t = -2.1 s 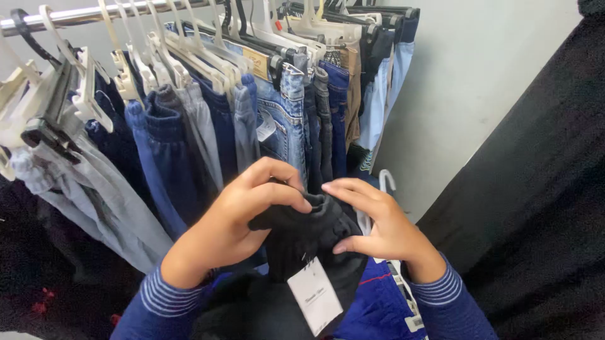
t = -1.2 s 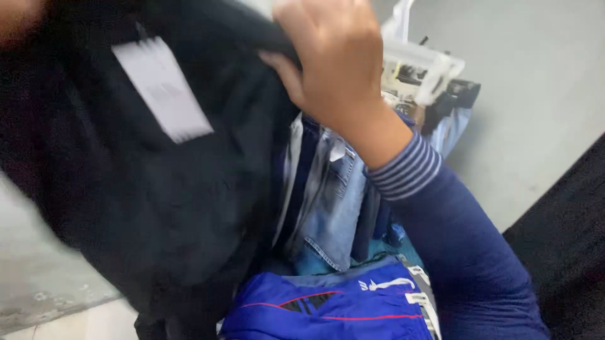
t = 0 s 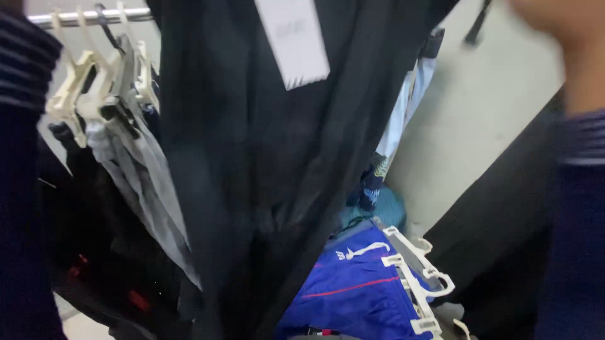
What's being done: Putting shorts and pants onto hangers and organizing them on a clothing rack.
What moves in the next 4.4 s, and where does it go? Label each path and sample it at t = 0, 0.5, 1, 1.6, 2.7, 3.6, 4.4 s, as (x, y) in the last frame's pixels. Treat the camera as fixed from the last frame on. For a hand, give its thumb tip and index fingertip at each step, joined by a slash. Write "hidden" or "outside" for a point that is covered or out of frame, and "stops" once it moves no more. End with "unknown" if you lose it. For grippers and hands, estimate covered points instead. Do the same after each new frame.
black pants with white tag: (274, 151) (311, 160) (339, 166) (352, 237) (336, 250) (353, 264) (355, 265)
translucent white clip hanger: hidden hidden (553, 42) (559, 163) (524, 188) (468, 193) (484, 198)

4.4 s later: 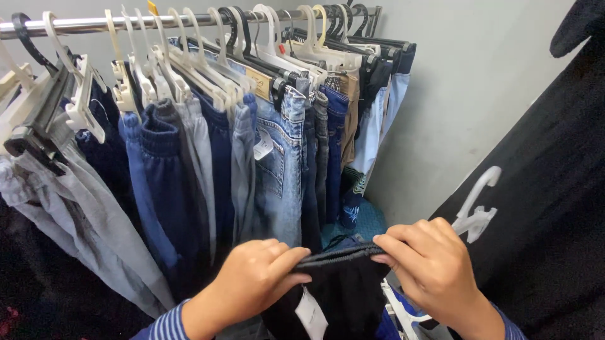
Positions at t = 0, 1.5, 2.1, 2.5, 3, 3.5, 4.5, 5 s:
black pants with white tag: (340, 297) (311, 283) (306, 290) (315, 293) (315, 309) (316, 310) (312, 314) (308, 303)
translucent white clip hanger: (463, 222) (460, 219) (359, 262) (358, 259) (352, 266) (347, 269) (350, 273) (340, 257)
left hand: (303, 276)/(303, 251) (274, 254)/(281, 241) (297, 265)/(306, 244) (306, 269)/(314, 248) (306, 273)/(311, 258) (306, 267)/(305, 260) (313, 273)/(307, 242) (294, 255)/(302, 234)
right hand: (379, 253)/(379, 242) (391, 239)/(390, 223) (368, 254)/(363, 238) (359, 266)/(362, 252) (349, 268)/(354, 257) (335, 265)/(340, 260) (329, 254)/(334, 249) (357, 244)/(360, 211)

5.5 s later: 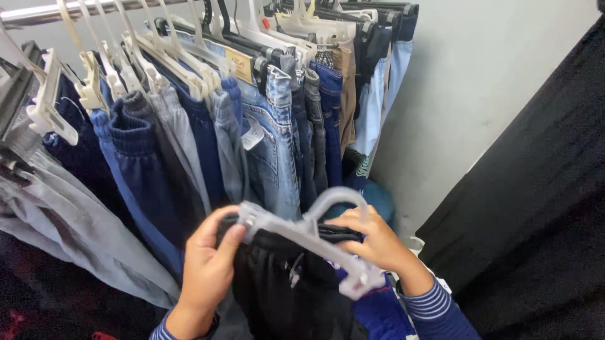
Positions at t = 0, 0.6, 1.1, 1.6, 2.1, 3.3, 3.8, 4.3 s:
black pants with white tag: (288, 288) (280, 283) (286, 295) (277, 304) (288, 308) outside outside (36, 286)
translucent white clip hanger: (307, 241) (271, 205) (220, 261) (247, 250) (194, 285) outside outside outside
left hand: (241, 230)/(244, 212) (204, 227)/(200, 210) (280, 245)/(283, 222) (261, 247)/(261, 240) (269, 264)/(267, 262) outside outside outside
right hand: (342, 257)/(330, 225) (344, 242)/(347, 227) (304, 261)/(307, 244) (299, 266)/(299, 250) (303, 264)/(302, 250) (345, 228)/(351, 219) unknown

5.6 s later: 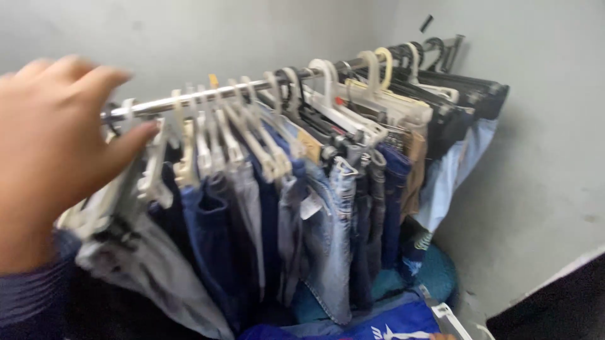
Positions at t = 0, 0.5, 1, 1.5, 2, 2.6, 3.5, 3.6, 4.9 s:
faded denim shorts with tan patch: (329, 231) (331, 216) (320, 231) (294, 229) (315, 230) (317, 229) (322, 227) (322, 227) (315, 209)
bunch of blue and grey joggers on hangers: (246, 236) (246, 236) (291, 209) (274, 203) (289, 209) (291, 205) (278, 218) (268, 217) (251, 223)
dark blue denim shorts: (392, 198) (402, 191) (389, 196) (378, 199) (389, 194) stops
left hand: (153, 123)/(114, 78) (374, 80)/(351, 49) (335, 97)/(322, 81) (320, 98)/(309, 73) (332, 98)/(303, 76) (336, 106)/(305, 74) (283, 113)/(260, 95) (265, 109)/(251, 92) (323, 94)/(300, 64)

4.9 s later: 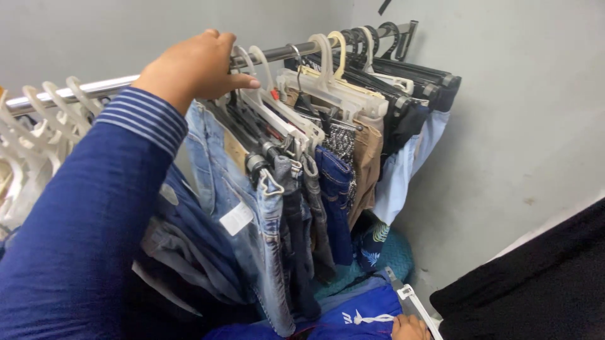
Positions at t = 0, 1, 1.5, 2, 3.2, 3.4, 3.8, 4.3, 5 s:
light blue shorts with navy waistband: (433, 130) (433, 130) (433, 130) (433, 130) (433, 130) (433, 130) (433, 130) (433, 130) (396, 122)
black shorts with lettered waistband: hidden hidden hidden hidden (412, 96) (408, 116) (392, 132) (351, 162) (373, 142)
faded denim shorts with tan patch: (255, 222) (178, 250) (209, 245) stops
dark blue denim shorts: (335, 198) (330, 202) (319, 203) (335, 198) (345, 172) stops
khaki shorts: (366, 165) (366, 165) (358, 174) (359, 174) (349, 177) (349, 177) (349, 177) (317, 196) (335, 187)
left hand: (255, 85)/(225, 46) (261, 87)/(241, 43) (328, 60)/(318, 24) (305, 59)/(307, 46) (244, 113)/(225, 65) (243, 117)/(226, 65) (256, 114)/(232, 64) (251, 124)/(228, 61) (253, 125)/(233, 66)

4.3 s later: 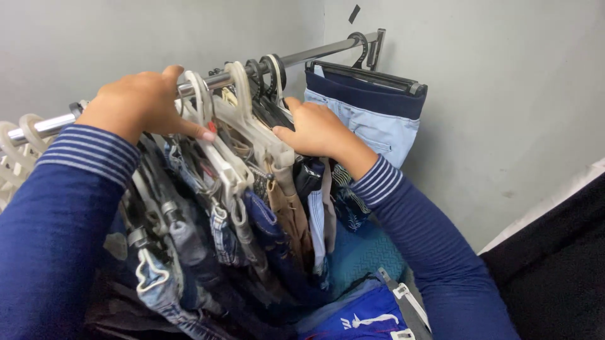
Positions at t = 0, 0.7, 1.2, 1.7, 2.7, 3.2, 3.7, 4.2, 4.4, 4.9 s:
light blue shorts with navy waistband: (373, 127) (365, 128) (370, 125) (383, 157) (383, 157) (383, 157) (383, 157) (399, 163) (404, 152) (396, 170)
black shorts with lettered waistband: (326, 170) (348, 145) (348, 145) (348, 145) (349, 128) (357, 120) (353, 124) (358, 126) (360, 126) (356, 123)
khaki shorts: (291, 212) (306, 205) stops
left hand: (208, 145)/(174, 76) (212, 145)/(181, 81) (211, 147)/(181, 85) stops
right hand: (281, 128)/(293, 106) (387, 91)/(393, 87) (407, 83)/(406, 79) (346, 95)/(343, 85) (367, 93)/(370, 97) (391, 88)/(394, 86) (389, 92)/(384, 75) (400, 78)/(402, 68) (402, 82)/(412, 75) (392, 91)/(393, 83)

